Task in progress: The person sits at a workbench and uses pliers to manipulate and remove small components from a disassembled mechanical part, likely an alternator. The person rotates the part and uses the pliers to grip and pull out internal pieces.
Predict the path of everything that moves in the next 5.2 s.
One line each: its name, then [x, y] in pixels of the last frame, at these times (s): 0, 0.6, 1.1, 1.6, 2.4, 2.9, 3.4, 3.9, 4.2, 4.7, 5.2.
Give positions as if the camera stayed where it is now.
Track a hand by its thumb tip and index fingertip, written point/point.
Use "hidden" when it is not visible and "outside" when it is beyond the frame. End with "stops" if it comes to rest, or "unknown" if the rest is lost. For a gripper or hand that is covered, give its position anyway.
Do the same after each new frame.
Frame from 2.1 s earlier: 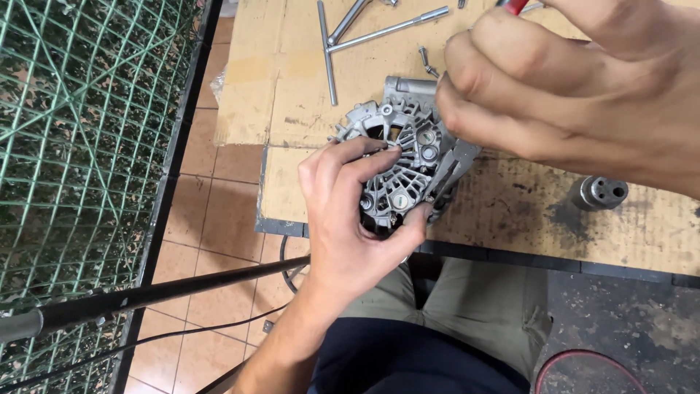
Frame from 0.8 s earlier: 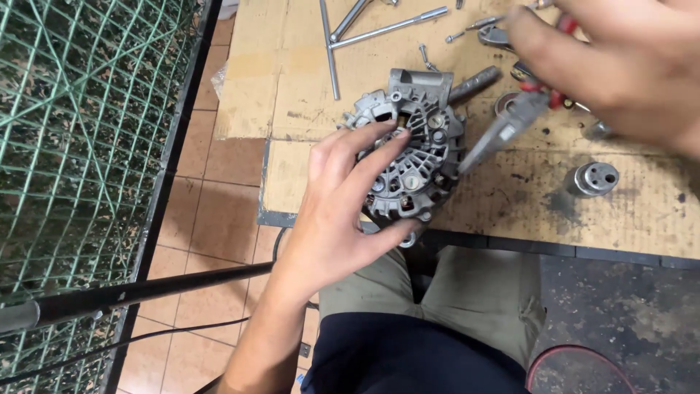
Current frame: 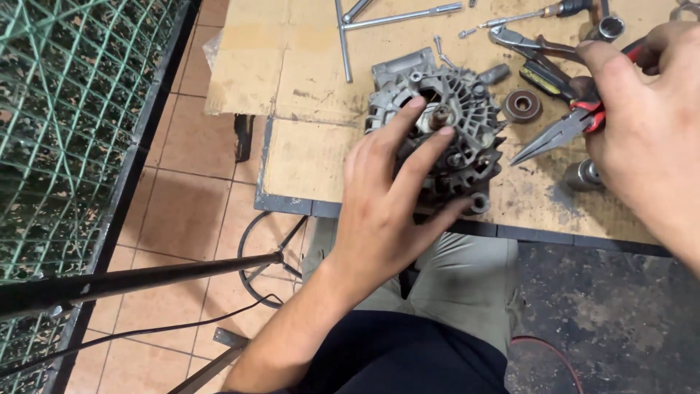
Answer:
gray metal alternator: [435, 131] [439, 131] [436, 131] [437, 126] [434, 125] [434, 126] [451, 130] [467, 123] [471, 122] [470, 122] [448, 127]
red-handled needle-nose pliers: [580, 120] [570, 111] [556, 113] [549, 109] [546, 109] [546, 109] [630, 109] [496, 249] [449, 264] [458, 256] [547, 214]
left hand: [469, 194]/[447, 131] [468, 190]/[454, 134] [469, 190]/[453, 136] [469, 188]/[456, 133] [465, 186]/[452, 132] [465, 183]/[451, 131] [444, 196]/[445, 130] [439, 191]/[449, 128] [439, 189]/[446, 132] [461, 191]/[452, 131] [479, 188]/[456, 134]
right hand: [609, 92]/[598, 35] [624, 55]/[606, 24] [596, 30]/[577, 24] [566, 38]/[554, 32] [554, 25]/[590, 46] [564, 19]/[578, 32] [622, 37]/[643, 46] [492, 263]/[458, 283] [446, 280]/[421, 299] [449, 274]/[423, 290] [525, 219]/[502, 223]

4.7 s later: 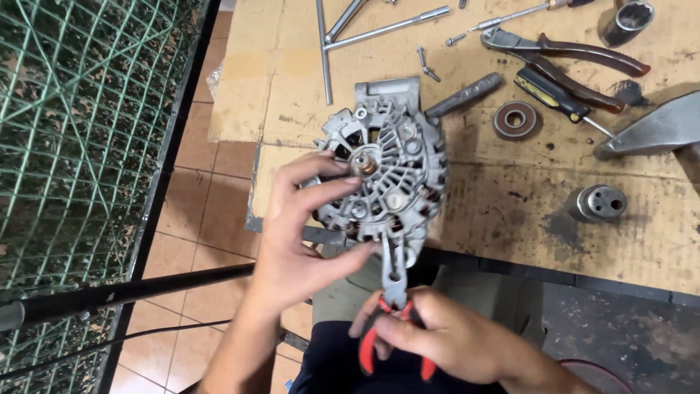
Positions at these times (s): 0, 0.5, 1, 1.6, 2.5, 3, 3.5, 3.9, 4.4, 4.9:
gray metal alternator: [381, 172] [361, 175] [347, 168] [341, 168] [346, 167] [347, 166] [349, 168] [355, 172] [354, 169] [358, 167]
red-handled needle-nose pliers: [395, 301] [508, 258] [527, 175] [529, 177] [516, 172] [525, 160] [514, 158] [522, 162] [524, 170] [523, 160]
left hand: [378, 242]/[354, 185] [405, 235]/[356, 188] [398, 231]/[358, 189] [390, 230]/[357, 189] [394, 232]/[361, 189] [397, 230]/[362, 189] [402, 231]/[361, 189] [407, 236]/[364, 195] [407, 232]/[361, 192] [408, 235]/[363, 189]
right hand: [376, 323]/[357, 334] [477, 263]/[467, 260] [548, 179]/[532, 125] [556, 188]/[533, 132] [506, 167]/[495, 118] [519, 145]/[510, 111] [506, 124]/[503, 105] [518, 145]/[507, 122] [516, 158]/[529, 132] [524, 146]/[518, 122]

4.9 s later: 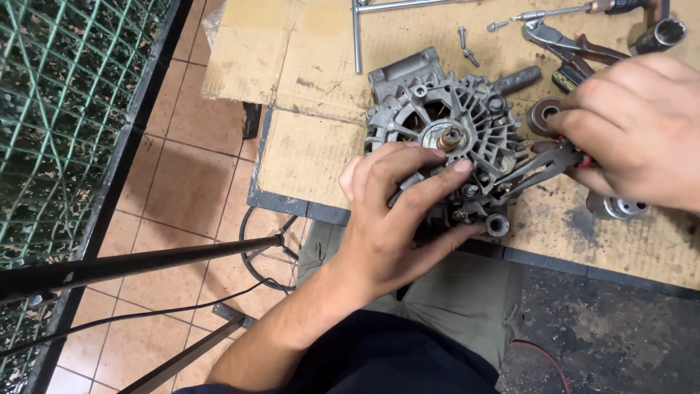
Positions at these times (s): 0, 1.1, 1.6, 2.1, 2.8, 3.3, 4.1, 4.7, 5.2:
red-handled needle-nose pliers: [569, 155] [569, 163] [572, 161] [577, 178] [577, 171] [578, 194] [582, 178] [589, 176] [581, 181]
left hand: [481, 220]/[459, 166] [487, 221]/[461, 166] [488, 221]/[462, 168] [488, 218]/[461, 167] [490, 219]/[464, 169] [485, 219]/[460, 170] [486, 223]/[462, 175] [501, 215]/[467, 174] [503, 213]/[473, 174]
right hand: [571, 141]/[572, 117] [555, 149]/[576, 136] [564, 140]/[591, 132] [577, 161]/[609, 157] [576, 160]/[592, 148] [584, 197]/[616, 191] [576, 185]/[581, 132] [604, 184]/[614, 143] [585, 193]/[593, 151]

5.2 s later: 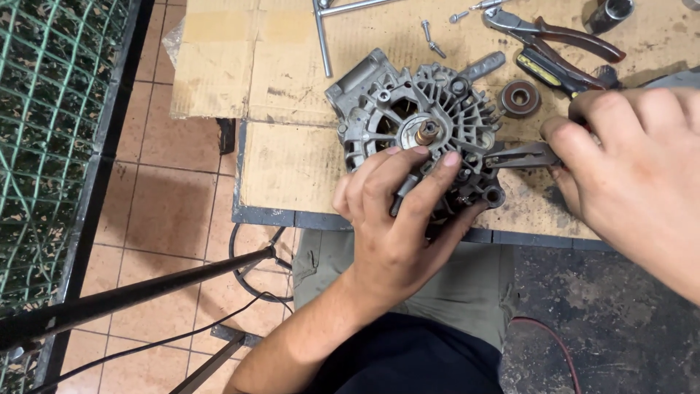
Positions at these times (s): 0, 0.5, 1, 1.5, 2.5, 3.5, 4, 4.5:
red-handled needle-nose pliers: [552, 154] [550, 158] [558, 168] [569, 173] [570, 160] [564, 162] [570, 162] [571, 165]
left hand: [483, 194]/[448, 159] [525, 345]/[523, 309] [547, 175]/[573, 128] [556, 180]/[589, 141] [594, 168]/[581, 95] [582, 169]/[578, 97] [613, 175]/[600, 106] [618, 182]/[612, 111]
right hand: [557, 165]/[560, 124] [556, 154]/[555, 122] [545, 173]/[563, 126] [554, 180]/[611, 137] [593, 139]/[597, 114] [586, 158]/[583, 131] [579, 152]/[585, 144] [576, 165]/[584, 146]

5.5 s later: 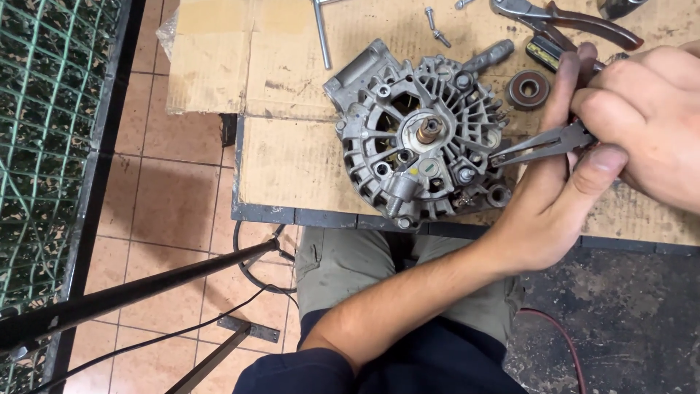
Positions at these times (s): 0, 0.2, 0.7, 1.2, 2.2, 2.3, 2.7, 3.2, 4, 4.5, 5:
gray metal alternator: [418, 136] [418, 136] [418, 136] [418, 136] [428, 130] [427, 129] [427, 130] [423, 134] [420, 132] [421, 136] [401, 132]
red-handled needle-nose pliers: [575, 136] [574, 138] [572, 142] [614, 129] [534, 215] [529, 224] [533, 216] [539, 172] [526, 176] [525, 166] [532, 155]
left hand: [611, 153]/[570, 59] [605, 156]/[579, 71] [606, 155]/[588, 85] [640, 238]/[589, 124] [471, 197]/[428, 142] [467, 196]/[426, 144] [465, 192]/[427, 145] [473, 187]/[427, 143] [397, 217]/[350, 80] [403, 219]/[340, 127] [365, 185]/[294, 80]
right hand: [577, 121]/[574, 95] [570, 126]/[582, 108] [583, 127]/[583, 115] [620, 120]/[615, 81] [529, 235]/[517, 215] [526, 248]/[514, 223] [531, 236]/[524, 202] [537, 193]/[549, 140] [500, 214]/[526, 158] [508, 185]/[527, 115] [685, 20]/outside

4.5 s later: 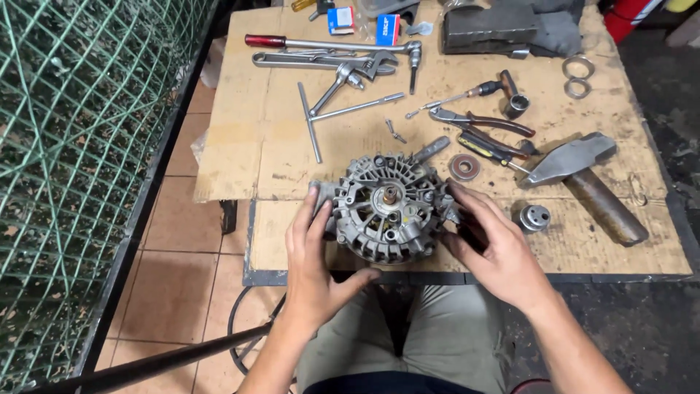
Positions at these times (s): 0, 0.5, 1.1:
gray metal alternator: [387, 208] [373, 207] [367, 255]
left hand: [381, 270]/[328, 204] [348, 243]/[295, 176] [289, 220]/[305, 210]
right hand: [454, 238]/[454, 188] [535, 127]/[525, 99] outside

